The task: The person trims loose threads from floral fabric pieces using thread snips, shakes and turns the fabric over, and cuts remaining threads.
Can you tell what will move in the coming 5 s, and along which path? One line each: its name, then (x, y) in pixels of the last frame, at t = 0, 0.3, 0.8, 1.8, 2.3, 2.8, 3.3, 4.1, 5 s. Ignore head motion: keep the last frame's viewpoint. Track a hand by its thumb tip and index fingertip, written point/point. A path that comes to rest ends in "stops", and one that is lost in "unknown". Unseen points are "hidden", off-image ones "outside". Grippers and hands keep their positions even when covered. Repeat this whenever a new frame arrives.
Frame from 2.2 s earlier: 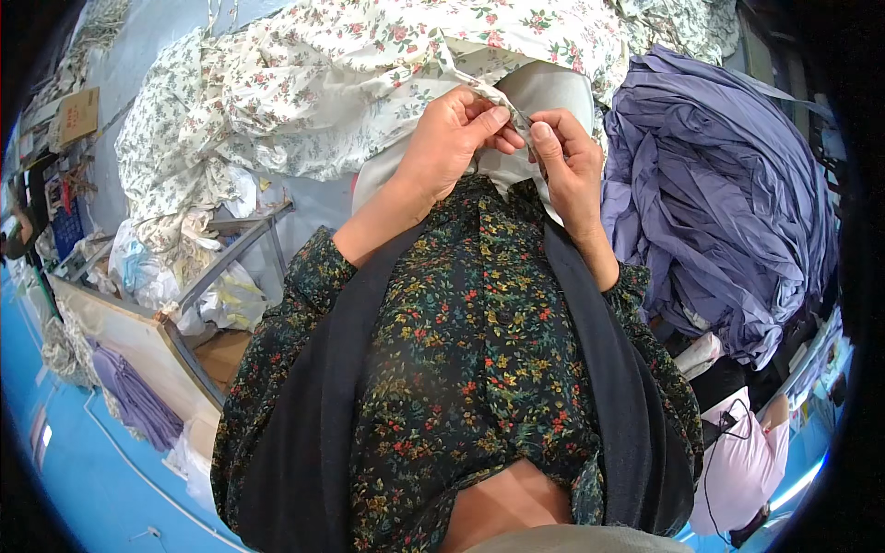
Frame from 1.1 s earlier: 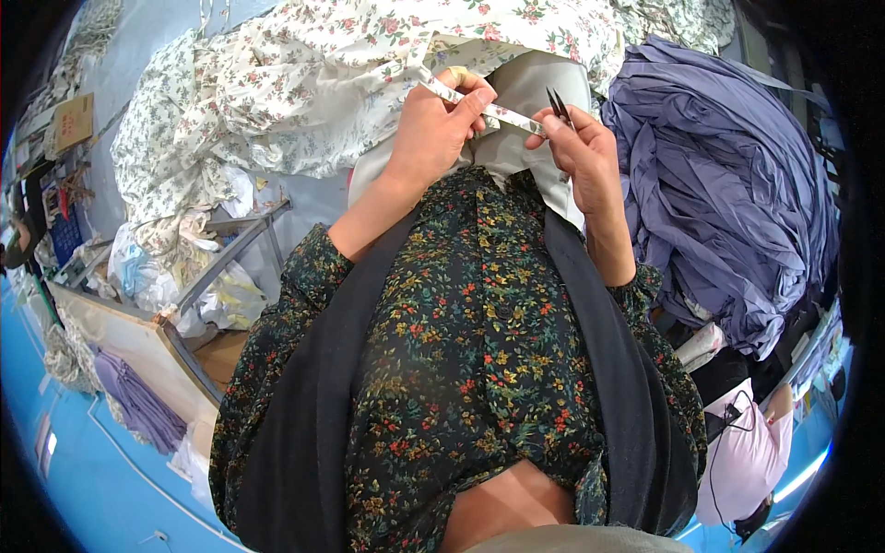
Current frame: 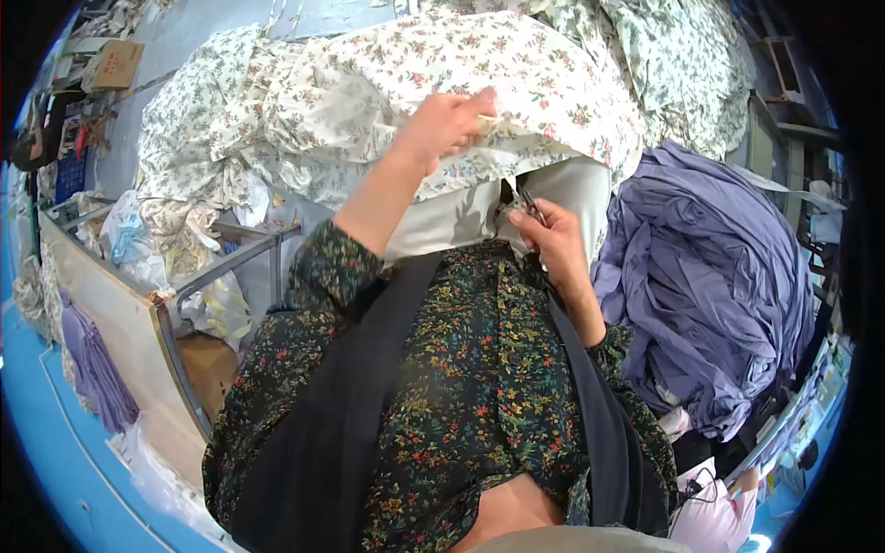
black thread snips: (531, 207) (536, 212) (539, 205) (542, 226) (531, 183) (529, 178) (529, 179) hidden (538, 178)
white floral fabric cover with ties: (436, 97) (401, 101) (383, 111) (430, 127) (444, 125) (442, 122) (438, 123) (427, 107) (431, 125)
left hand: (490, 100)/(488, 119) (354, 33)/(372, 39) (321, 74)/(338, 75) (491, 172)/(503, 190) (490, 168)/(500, 180) (491, 169)/(501, 178) (490, 169)/(500, 181) (487, 149)/(491, 146) (483, 229)/(512, 235)
right hand: (517, 213)/(518, 222) (523, 221)/(528, 228) (526, 216)/(523, 215) (522, 232)/(519, 231) (525, 187)/(536, 180) (528, 182)/(536, 179) (532, 186)/(534, 187) (555, 167)/(551, 160) (527, 180)/(508, 182)

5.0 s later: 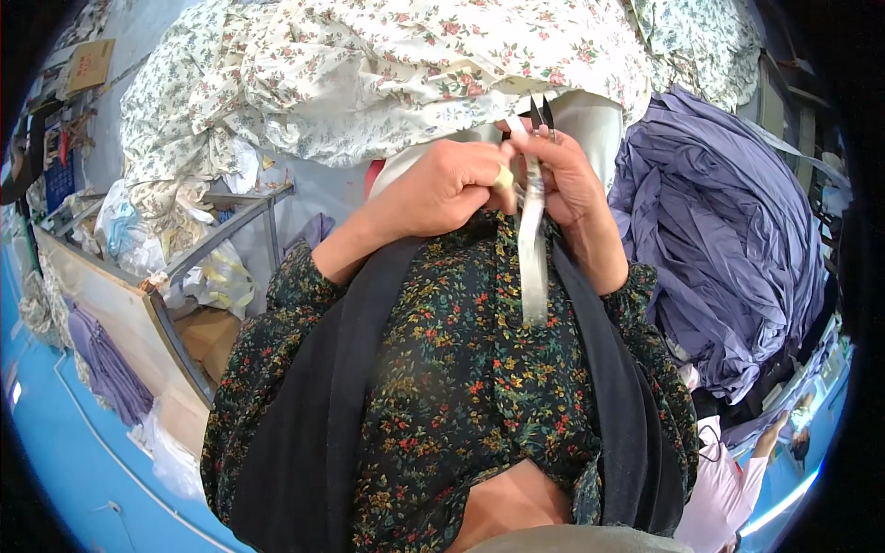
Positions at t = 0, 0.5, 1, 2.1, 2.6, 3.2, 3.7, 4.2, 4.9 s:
black thread snips: (542, 119) (581, 179) (561, 154) (581, 161) (570, 144) (592, 152) (551, 152) (554, 153) (594, 123)
white floral fabric cover with ties: (415, 66) (425, 62) (433, 64) (427, 56) (430, 59) (430, 60) (434, 60) (436, 59) (422, 54)
left hand: (483, 178)/(516, 184) (510, 126)/(518, 65) (546, 142)/(494, 55) (514, 103)/(516, 81) (531, 125)/(525, 129) (535, 137)/(527, 145) (533, 133)/(526, 137) (531, 133)/(528, 141) (490, 122)/(489, 132)
right hand: (529, 121)/(508, 125) (561, 183)/(546, 185) (568, 158)/(566, 153) (565, 163)/(557, 163) (558, 157)/(549, 152) (574, 153)/(565, 155) (562, 160)/(563, 160) (564, 161)/(566, 160) (579, 126)/(579, 125)

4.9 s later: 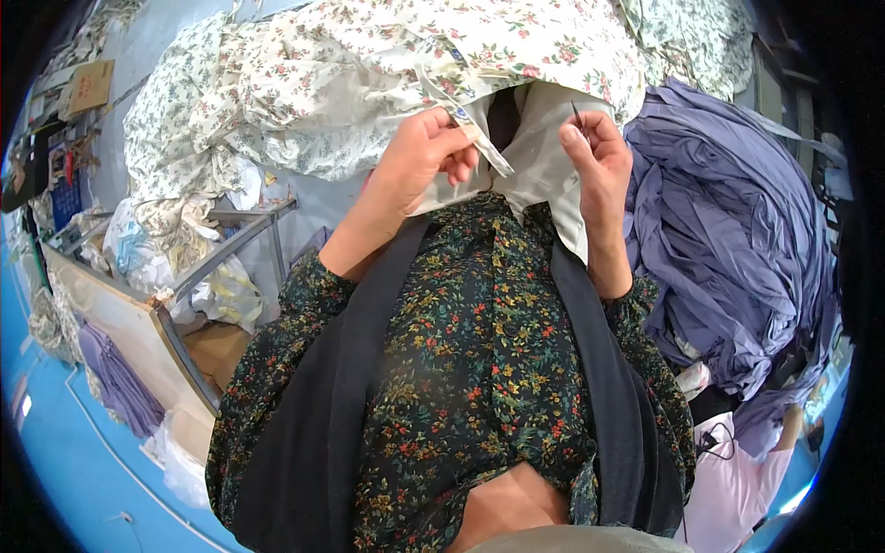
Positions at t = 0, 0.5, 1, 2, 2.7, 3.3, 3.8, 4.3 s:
black thread snips: (578, 120) hidden hidden (562, 146) (551, 138) (525, 112) (533, 110) (556, 110)
white floral fabric cover with ties: (401, 66) (381, 51) (471, 58) (441, 59) (446, 71) (439, 70) stops
left hand: (473, 128)/(473, 139) (375, 118)/(367, 77) (371, 126)/(385, 108) (412, 78)/(399, 75) (485, 101)/(491, 91) (490, 107)/(498, 97) stops
right hand: (563, 126)/(563, 124) (540, 65)/(535, 51) (776, 168)/(778, 153) (538, 162)/(520, 157) (559, 133)/(559, 127) (533, 120)/(546, 119) (520, 113)/(526, 100) (546, 114)/(547, 108)

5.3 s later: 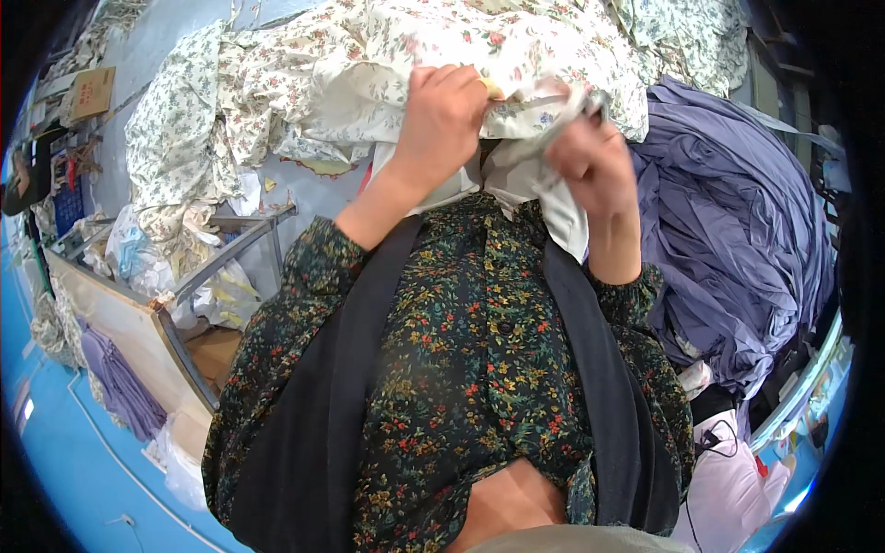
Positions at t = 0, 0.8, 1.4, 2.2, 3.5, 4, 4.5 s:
black thread snips: (595, 111) (507, 101) (563, 111) (580, 183) (565, 154) (567, 150) (554, 121)
white floral fabric cover with ties: (422, 58) (412, 62) (421, 64) (433, 69) (419, 60) (423, 71) (425, 79)
left hand: (492, 106)/(495, 87) (489, 93)/(493, 92) (495, 108)/(506, 97) (513, 98)/(534, 69) (478, 59)/(489, 60) (515, 108)/(512, 123) (517, 139)/(513, 145)
right hand: (579, 132)/(553, 109) (512, 112)/(526, 101) (562, 106)/(544, 109) (565, 199)/(552, 202) (544, 162)/(533, 162) (545, 161)/(534, 162) (538, 132)/(534, 129)

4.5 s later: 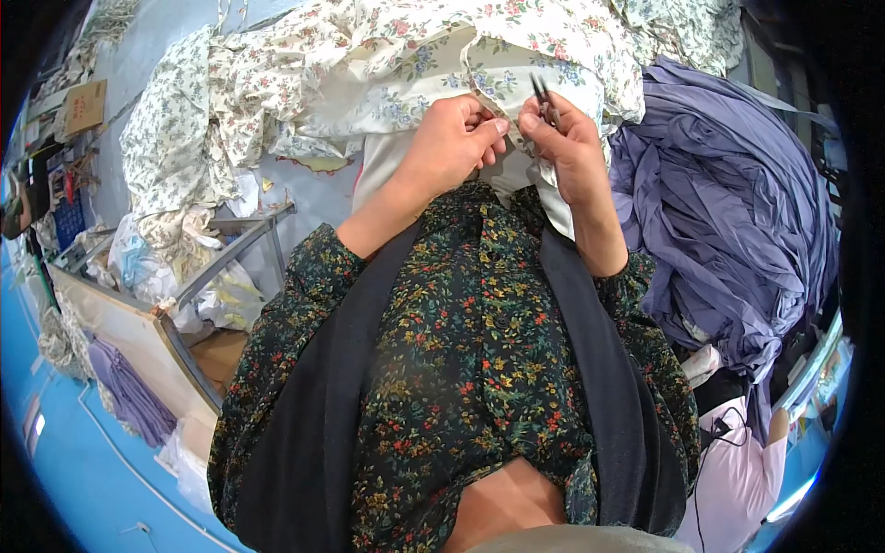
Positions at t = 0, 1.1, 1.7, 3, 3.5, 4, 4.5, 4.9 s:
black thread snips: (545, 104) (520, 127) (544, 118) (571, 100) (516, 118) (539, 125) (546, 125) (559, 124)
white floral fabric cover with ties: (408, 69) (409, 70) (406, 65) (400, 71) (400, 70) (379, 57) (395, 67) (396, 68)
left hand: (507, 124)/(503, 131) (510, 126)/(511, 133) (481, 84)/(501, 94) (494, 105)/(493, 118) (494, 104)/(496, 118) (446, 65)/(451, 71) (478, 92)/(476, 106) (473, 92)/(471, 107)
right hand: (529, 116)/(524, 112) (530, 131)/(532, 132) (521, 128)/(521, 131) (548, 115)/(540, 110) (521, 125)/(523, 123) (521, 137)/(519, 129) (529, 136)/(523, 128) (542, 136)/(533, 134)

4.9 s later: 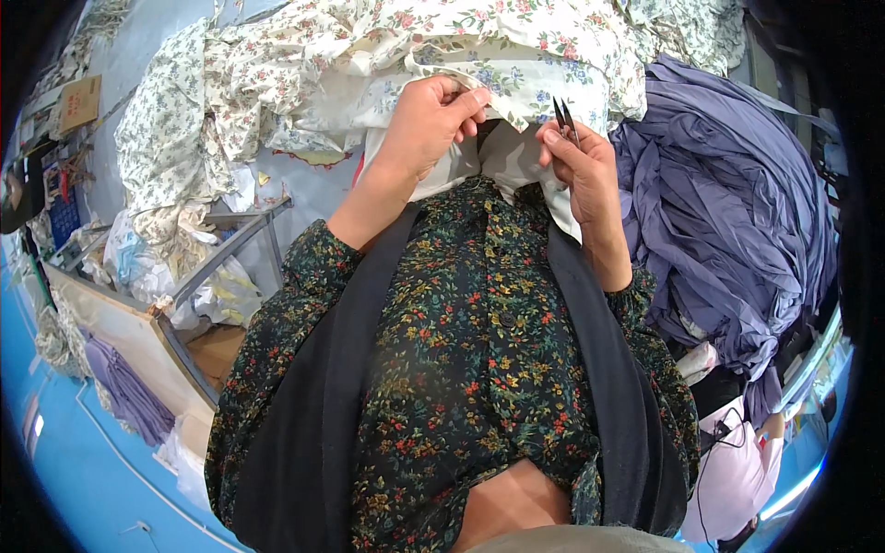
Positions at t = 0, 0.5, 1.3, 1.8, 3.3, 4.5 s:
black thread snips: (566, 122) (531, 110) (548, 184) (525, 129) (630, 84) hidden
left hand: (480, 87)/(477, 102) (444, 95)/(447, 87) (499, 135)/(500, 154) (490, 126)/(489, 129) (481, 110)/(483, 104) (485, 112)/(489, 113)
right hand: (548, 133)/(539, 131) (513, 125)/(512, 97) (523, 190)/(512, 195) (530, 135)/(541, 128) (622, 86)/(584, 54) (528, 159)/(524, 153)

